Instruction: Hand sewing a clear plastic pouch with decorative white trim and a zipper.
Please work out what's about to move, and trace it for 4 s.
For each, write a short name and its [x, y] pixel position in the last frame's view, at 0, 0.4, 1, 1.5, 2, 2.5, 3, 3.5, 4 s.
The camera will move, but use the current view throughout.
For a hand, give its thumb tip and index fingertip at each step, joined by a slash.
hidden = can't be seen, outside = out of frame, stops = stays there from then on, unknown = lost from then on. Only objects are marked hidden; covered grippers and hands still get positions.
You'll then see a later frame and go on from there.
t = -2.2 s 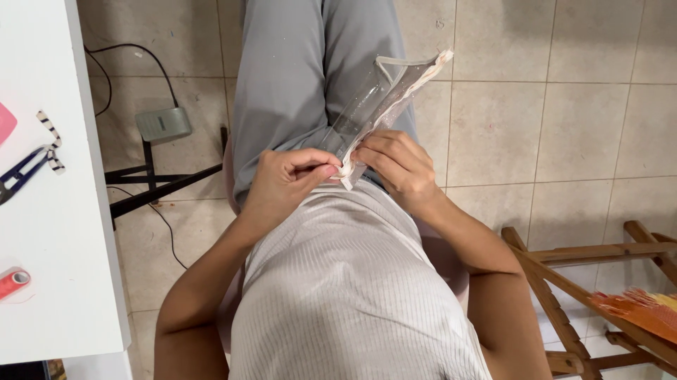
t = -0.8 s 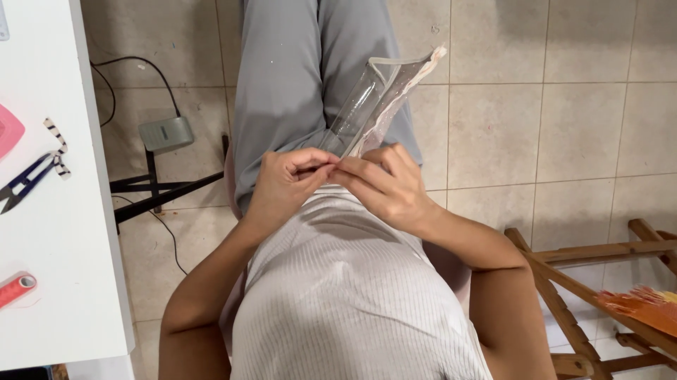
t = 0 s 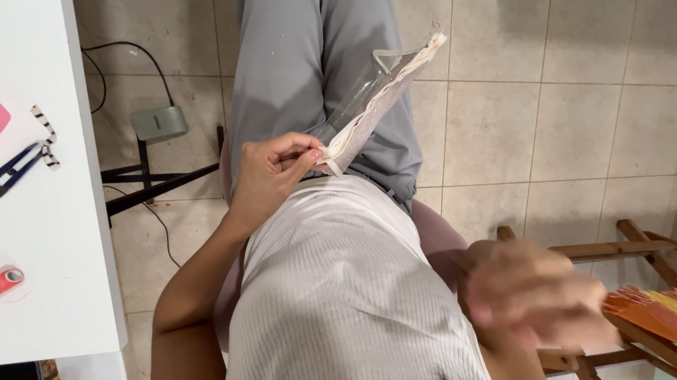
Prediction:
clear plastic pouch with white trim: [372, 103] [374, 103] [377, 101] [377, 105] [327, 130] [299, 154] [311, 130] [351, 122] [355, 112]
small metal pin: hidden hidden hidden [345, 154] [335, 87] outside hidden hidden hidden
left hand: [321, 150]/[324, 154] [321, 157]/[325, 150] [324, 161]/[331, 156] [320, 152]/[325, 155] [297, 145]/[302, 144] [286, 134]/[286, 143] [253, 123]/[263, 125] [340, 143]/[337, 139] [338, 126]/[340, 128]
right hand: [538, 296]/[550, 308] [368, 137]/[358, 144] [352, 152]/[350, 154] [348, 150]/[349, 149] [327, 81]/[328, 83] outside [330, 109]/[328, 99] [352, 132]/[358, 132] [350, 125]/[358, 125]

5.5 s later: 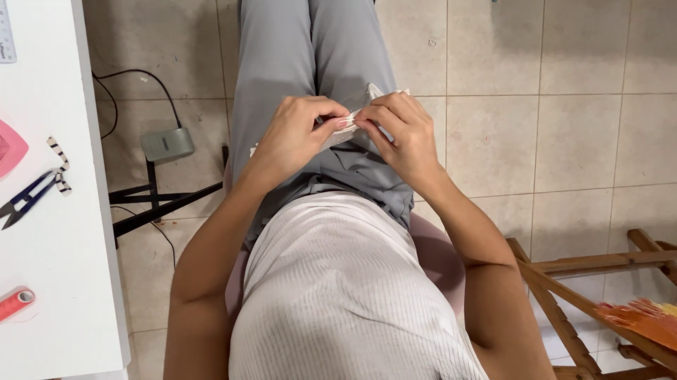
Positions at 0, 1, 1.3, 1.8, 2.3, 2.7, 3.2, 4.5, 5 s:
clear plastic pouch with white trim: [347, 122] [359, 112] [359, 113] [361, 113] [311, 152] [345, 133] [342, 128] stops
small metal pin: hidden [401, 95] [396, 95] [412, 96] [134, 103] hidden hidden hidden hidden
left hand: [344, 119]/[350, 123] [379, 96]/[381, 91] [379, 93]/[381, 96] [382, 94]/[381, 95] [367, 126]/[374, 107] [347, 131]/[338, 128] [317, 131]/[316, 125] [289, 161]/[298, 159] [294, 164]/[303, 155]
right hand: [357, 116]/[360, 118] [413, 84]/[412, 90] [405, 89]/[404, 93] [427, 83]/[422, 93] [137, 92]/[148, 99] [61, 132]/[52, 127] [370, 112]/[366, 107] [342, 15]/[338, 23] outside

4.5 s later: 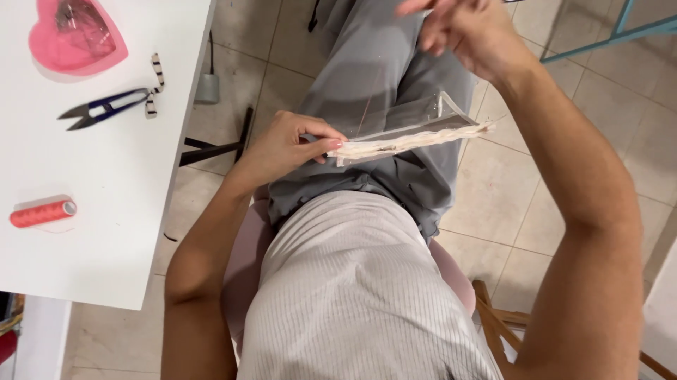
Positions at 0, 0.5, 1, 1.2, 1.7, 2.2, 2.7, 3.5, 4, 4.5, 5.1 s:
clear plastic pouch with white trim: [402, 132] [404, 131] [407, 131] [389, 137] [389, 140] [390, 139] [388, 140] [390, 142] [433, 128] [418, 124] [416, 126]
sewing needle with red thread: hidden hidden hidden [356, 118] [353, 125] [349, 125] [350, 126] [352, 126] [344, 129] [355, 140] [362, 146]
left hand: [344, 143]/[350, 145] [346, 149]/[355, 143] [345, 145]/[352, 143] [345, 137]/[349, 136] [342, 134]/[348, 132] [339, 135]/[343, 126] [339, 132]/[346, 125] [342, 132]/[347, 122] [340, 130]/[338, 116] [350, 134]/[340, 121] [354, 138]/[347, 125]
right hand: [437, 30]/[435, 36] outside unknown

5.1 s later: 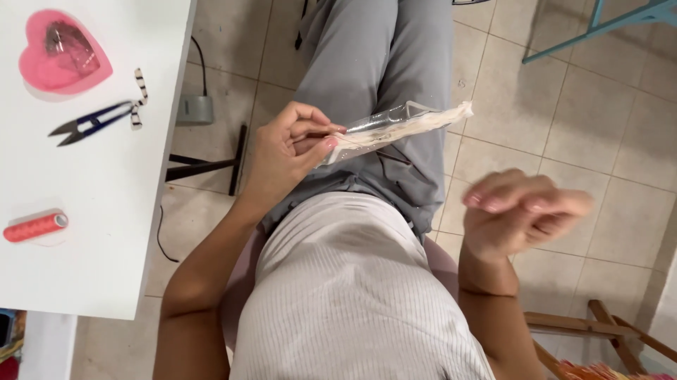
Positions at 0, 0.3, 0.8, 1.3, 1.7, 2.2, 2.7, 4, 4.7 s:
clear plastic pouch with white trim: [394, 128] [398, 132] [404, 132] [406, 131] [407, 134] [397, 146] [401, 159] [372, 179] [372, 179]
dark blue thread snips: [91, 122] [91, 122] [91, 122] [91, 122] [91, 122] [91, 122] [91, 122] [199, 140] [352, 180]
sewing needle with red thread: [343, 151] [347, 154] [353, 158] [359, 161] [360, 160] [369, 148] hidden hidden [347, 169]
left hand: [335, 143]/[327, 131] [342, 143]/[340, 135] [348, 145]/[348, 143] [356, 150]/[358, 150] [358, 150]/[352, 147] [363, 157]/[350, 158] [358, 166]/[368, 160] [333, 176]/[344, 157] [343, 169]/[344, 163]
right hand: [529, 198]/[534, 204] [420, 193]/[430, 194] [355, 175]/[356, 175] [363, 169]/[361, 171] [359, 178]/[362, 172] [368, 145]/[372, 140] [389, 32]/[392, 41] [202, 128]/[195, 129] [351, 185]/[357, 191]

